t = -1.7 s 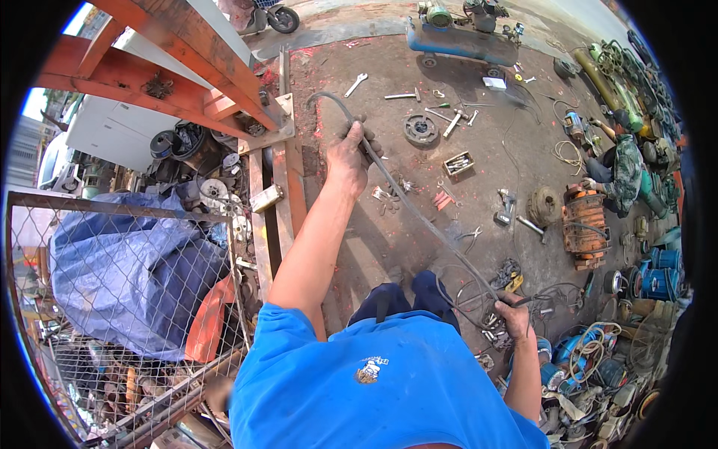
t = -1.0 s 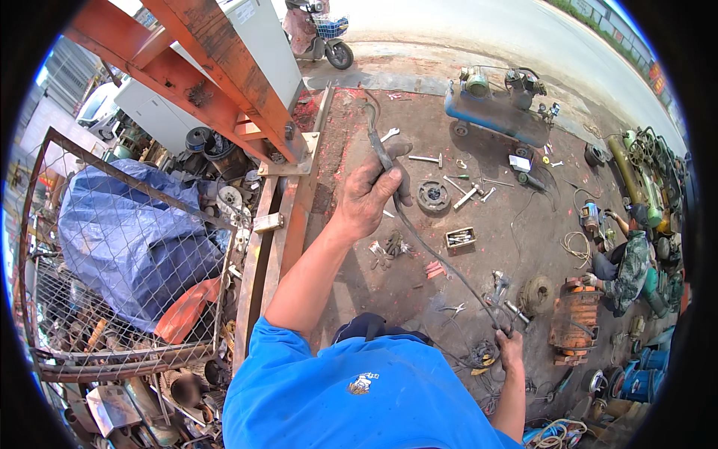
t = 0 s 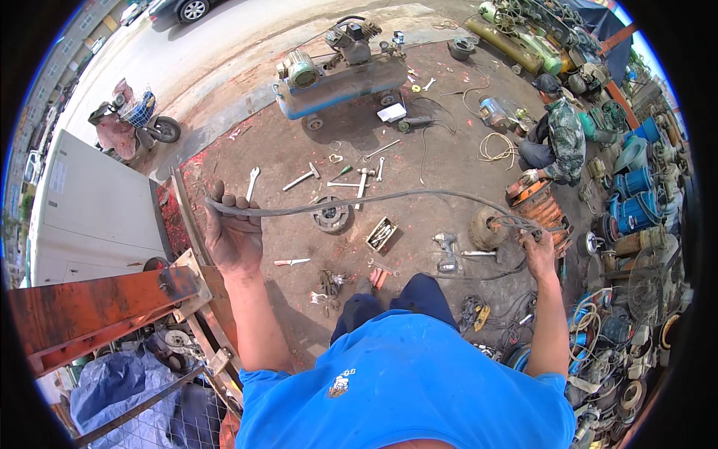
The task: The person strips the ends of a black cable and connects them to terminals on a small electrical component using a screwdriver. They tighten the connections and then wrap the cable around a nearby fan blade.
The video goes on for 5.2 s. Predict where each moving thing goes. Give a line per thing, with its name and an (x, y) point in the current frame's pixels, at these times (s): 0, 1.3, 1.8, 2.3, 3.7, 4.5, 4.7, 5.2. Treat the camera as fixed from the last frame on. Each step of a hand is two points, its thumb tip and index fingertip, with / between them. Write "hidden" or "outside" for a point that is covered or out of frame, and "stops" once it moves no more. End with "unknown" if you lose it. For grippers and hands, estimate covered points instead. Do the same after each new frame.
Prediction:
black electrical cable: (404, 193) (436, 18) (454, 3) outside outside outside outside outside
left hand: (205, 210)/(218, 185) (387, 11)/(378, 8) (386, 16)/(389, 18) (390, 3)/(392, 5) (407, 6)/(405, 9) (424, 10)/(423, 11) (424, 5)/(422, 5) outside
right hand: (524, 233)/(521, 228) (505, 54)/(502, 53) (505, 15)/(504, 17) outside outside outside outside outside

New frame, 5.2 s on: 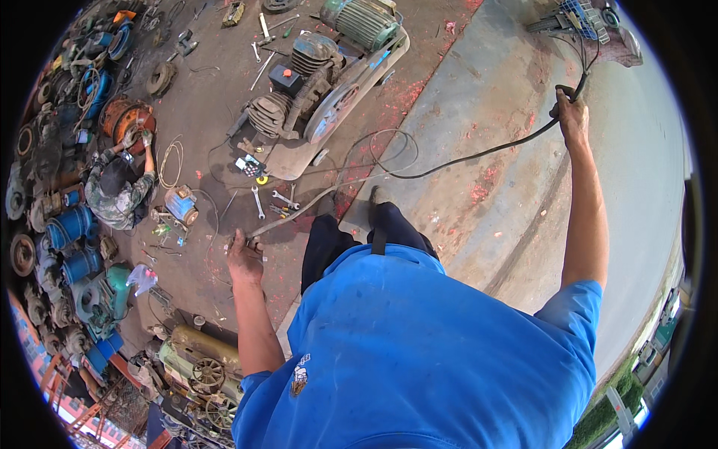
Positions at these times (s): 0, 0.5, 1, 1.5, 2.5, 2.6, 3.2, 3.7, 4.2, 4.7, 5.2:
black electrical cable: (398, 175) (382, 168) (295, 230) (245, 311) (223, 316) (224, 314) (244, 337) (227, 334) (220, 345) (209, 345) (238, 375)
left hand: (240, 232)/(242, 232) (330, 226)/(334, 226) (310, 301)/(297, 285) (246, 345)/(233, 341) (224, 340)/(228, 328) (224, 338)/(228, 327) (209, 330)/(217, 320) (211, 334)/(209, 326) (223, 348)/(212, 348) (211, 349)/(200, 354) (193, 353)/(185, 343)
right hand: (559, 90)/(556, 89) (378, 223)/(372, 198) (318, 294)/(318, 285) (254, 337)/(265, 329) (234, 338)/(241, 334) (234, 336)/(242, 332) (232, 327)/(230, 325) (224, 331)/(222, 323) (220, 343)/(216, 334) (213, 347)/(209, 335) (208, 344)/(210, 336)

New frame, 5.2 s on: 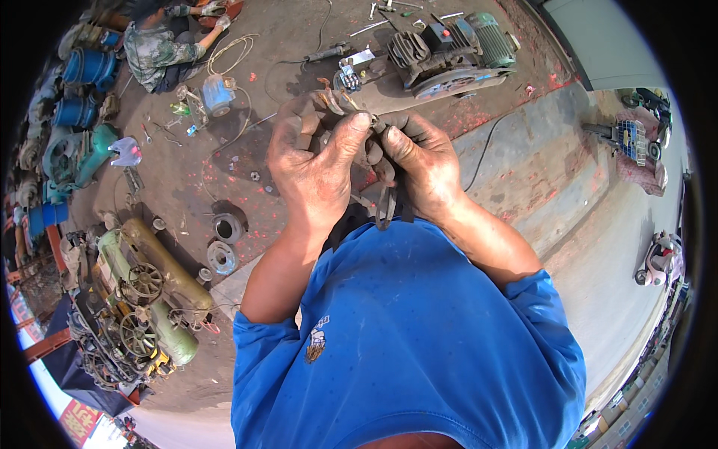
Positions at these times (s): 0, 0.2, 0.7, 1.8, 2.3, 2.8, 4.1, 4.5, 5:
black electrical cable: (387, 202) (394, 211) (397, 219) (378, 148) (395, 134) (392, 108) (367, 130) (369, 131) (375, 133)
left hand: (361, 119)/(342, 106) (351, 105)/(348, 93) (348, 113)/(354, 108) (349, 312)/(355, 282) (357, 250)/(383, 225) (402, 112)/(412, 96) (352, 113)/(353, 108) stops
right hand: (389, 127)/(369, 131) (391, 129)/(370, 141) (396, 138)/(378, 146) (392, 139)/(399, 137) (389, 135)/(394, 138) (392, 112)/(390, 106) (356, 111)/(358, 114) stops

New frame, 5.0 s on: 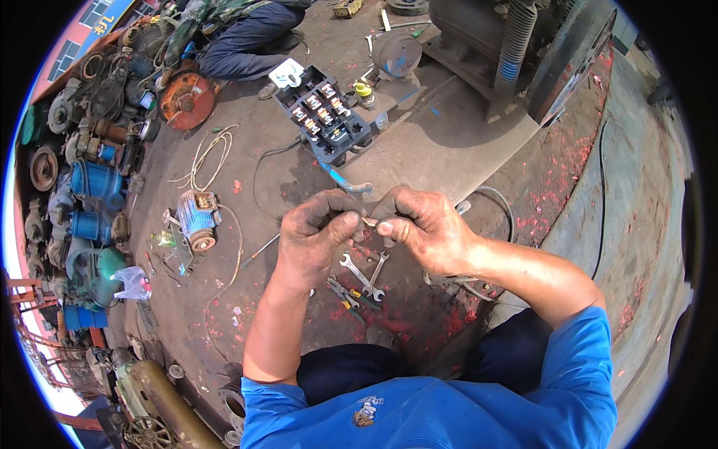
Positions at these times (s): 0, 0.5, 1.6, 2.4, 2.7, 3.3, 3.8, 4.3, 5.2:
black electrical cable: (466, 283) (453, 278) (463, 260) (447, 268) (439, 272) (444, 275) (431, 261) (417, 274) (452, 258)
left hand: (358, 215)/(358, 211) (364, 191)/(363, 184) (362, 180)/(354, 164) (406, 209)/(405, 197) (402, 201)/(400, 192) (373, 202)/(376, 186) (345, 127)/(356, 115) (344, 117)/(348, 98) (349, 123)/(336, 116)
right hand: (379, 219)/(385, 221) (381, 175)/(374, 183) (362, 144)/(360, 155) (375, 156)/(365, 152) (373, 150)/(368, 146) (375, 142)/(366, 141) (373, 146)/(358, 146) (360, 142)/(344, 150) (363, 160)/(357, 162)

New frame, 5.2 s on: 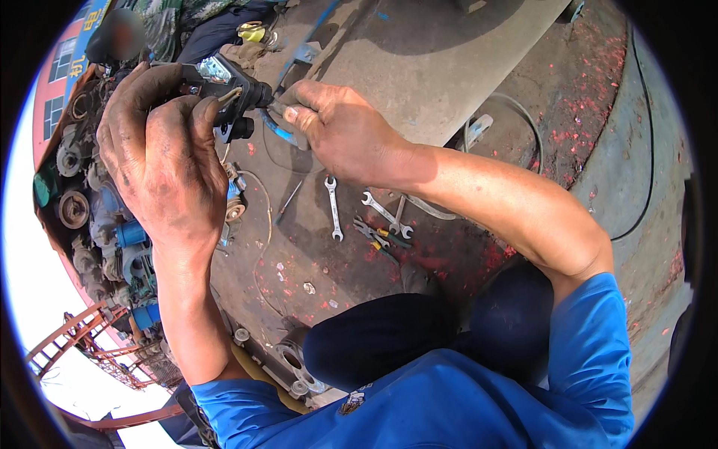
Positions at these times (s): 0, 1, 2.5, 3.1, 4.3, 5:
black electrical cable: (432, 211) (440, 209) (434, 222) (435, 227) (437, 228) (444, 217)
left hand: (212, 101)/(193, 104) (230, 133)/(179, 125) (230, 123)/(214, 122) (227, 103)/(190, 85) (256, 109)/(227, 97) (275, 107)/(263, 84)
right hand: (287, 113)/(293, 114) (297, 114)/(300, 106) (253, 78)/(260, 67) (245, 100)/(233, 82) (270, 95)/(253, 84) (290, 83)/(302, 94)

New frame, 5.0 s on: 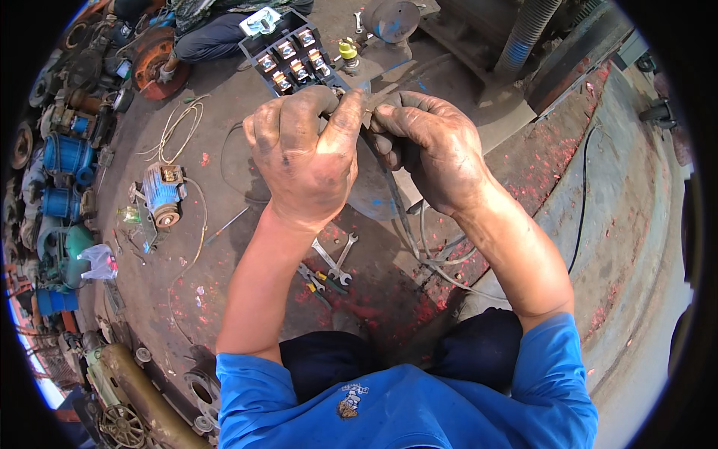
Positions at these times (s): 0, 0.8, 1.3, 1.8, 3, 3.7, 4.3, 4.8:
black electrical cable: (424, 258) (418, 257) (411, 264) (376, 254) stops
long screwdriver with green and orange handle: (227, 224) (227, 224) (227, 224) (227, 224) (227, 222) (187, 278) (533, 200) (502, 203)
left hand: (345, 119)/(357, 96) (350, 115)/(358, 97) (352, 99)/(355, 97) unknown
right hand: (384, 108)/(379, 121) (392, 103)/(388, 119) (384, 102)/(374, 118) (432, 91)/(429, 65) (473, 218)/(463, 214) (360, 312)/(361, 245) (604, 317)/(628, 261) (543, 309)/(592, 301)

